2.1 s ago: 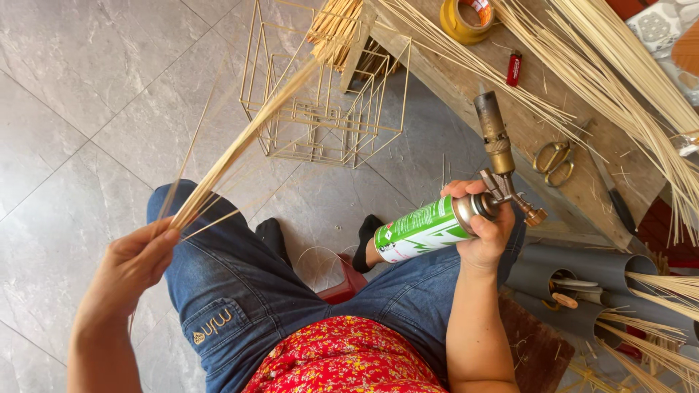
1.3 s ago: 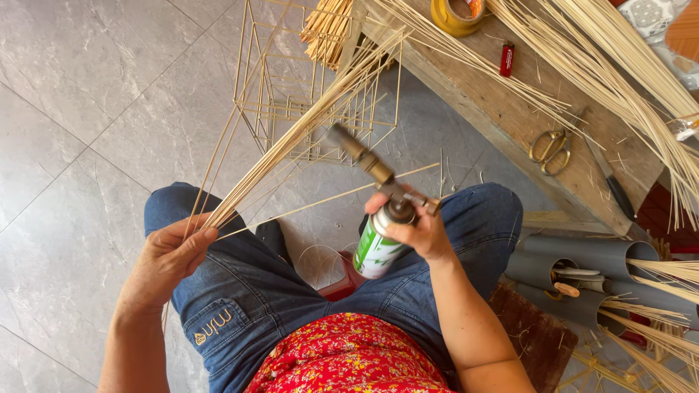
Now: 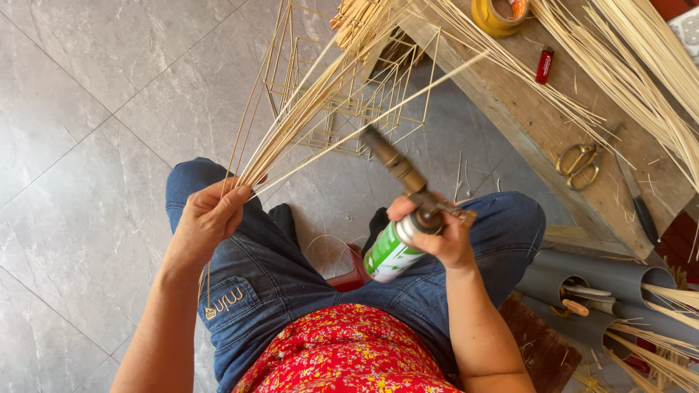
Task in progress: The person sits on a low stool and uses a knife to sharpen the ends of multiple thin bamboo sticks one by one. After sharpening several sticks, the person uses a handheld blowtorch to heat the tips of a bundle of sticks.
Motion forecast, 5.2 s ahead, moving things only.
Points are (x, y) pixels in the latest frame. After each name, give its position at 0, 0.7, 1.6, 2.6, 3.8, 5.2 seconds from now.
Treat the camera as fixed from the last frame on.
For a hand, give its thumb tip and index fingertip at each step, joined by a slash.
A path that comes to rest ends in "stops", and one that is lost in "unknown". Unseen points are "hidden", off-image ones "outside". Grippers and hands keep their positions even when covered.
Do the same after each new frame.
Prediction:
blowtorch with green and white gas canister: (415, 224) (411, 215) (415, 213) (466, 199) (458, 198) (426, 207)
bundle of thin bamboo sticks: (286, 131) (295, 136) (302, 139) (302, 138) (290, 141) (224, 119)
left hand: (244, 187)/(261, 188) (255, 191)/(264, 178) (250, 198)/(265, 192) (248, 196)/(262, 192) (248, 191)/(265, 187) (198, 177)/(225, 179)
right hand: (416, 235)/(404, 210) (410, 222)/(400, 198) (418, 219)/(409, 194) (469, 207)/(465, 175) (463, 205)/(464, 171) (430, 212)/(427, 182)

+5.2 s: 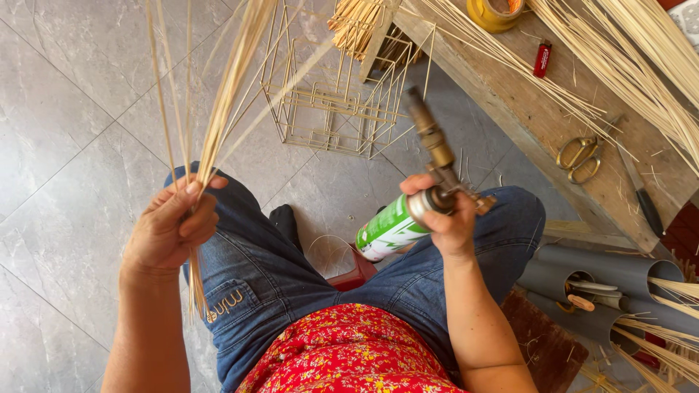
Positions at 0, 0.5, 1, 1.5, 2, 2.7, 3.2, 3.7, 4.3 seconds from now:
blowtorch with green and white gas canister: (422, 207) (403, 205) (416, 203) (435, 196) (460, 187) (388, 185) (410, 173) (414, 173) (416, 161)
bundle of thin bamboo sticks: (216, 126) (279, 133) (283, 136) (284, 133) (251, 103) (204, 115) (242, 123) (299, 178) (271, 143)
left hand: (192, 185)/(219, 186) (234, 193)/(258, 199) (231, 199)/(256, 204) (236, 187)/(262, 194) (249, 149)/(271, 145) (326, 152)/(337, 141) (332, 186)/(333, 161) (304, 197)/(304, 177) (252, 182)/(268, 179)
right hand: (426, 212)/(422, 182) (401, 211)/(395, 187) (424, 207)/(416, 180) (443, 199)/(439, 171) (473, 190)/(472, 158) (394, 191)/(385, 164) (409, 176)/(408, 154) (413, 176)/(411, 151) (420, 166)/(416, 140)

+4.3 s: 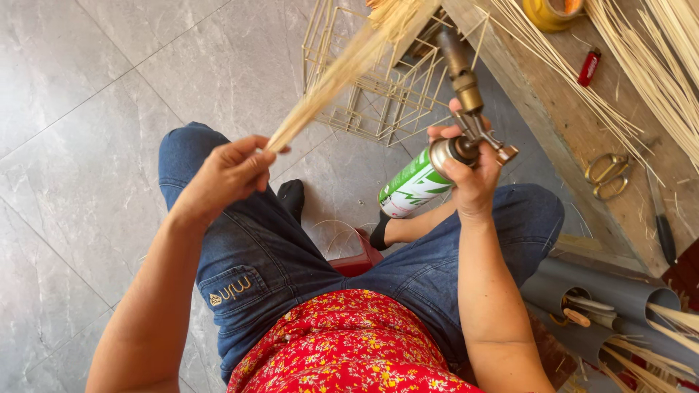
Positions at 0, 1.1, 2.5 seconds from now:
blowtorch with green and white gas canister: (446, 156) (409, 184) (447, 164)
bundle of thin bamboo sticks: (297, 118) (274, 118) (292, 127)
left hand: (274, 155)/(289, 155) (259, 146)/(263, 139) (266, 166)/(267, 155)
right hand: (449, 162)/(449, 135) (413, 176)/(402, 171) (462, 153)/(445, 144)

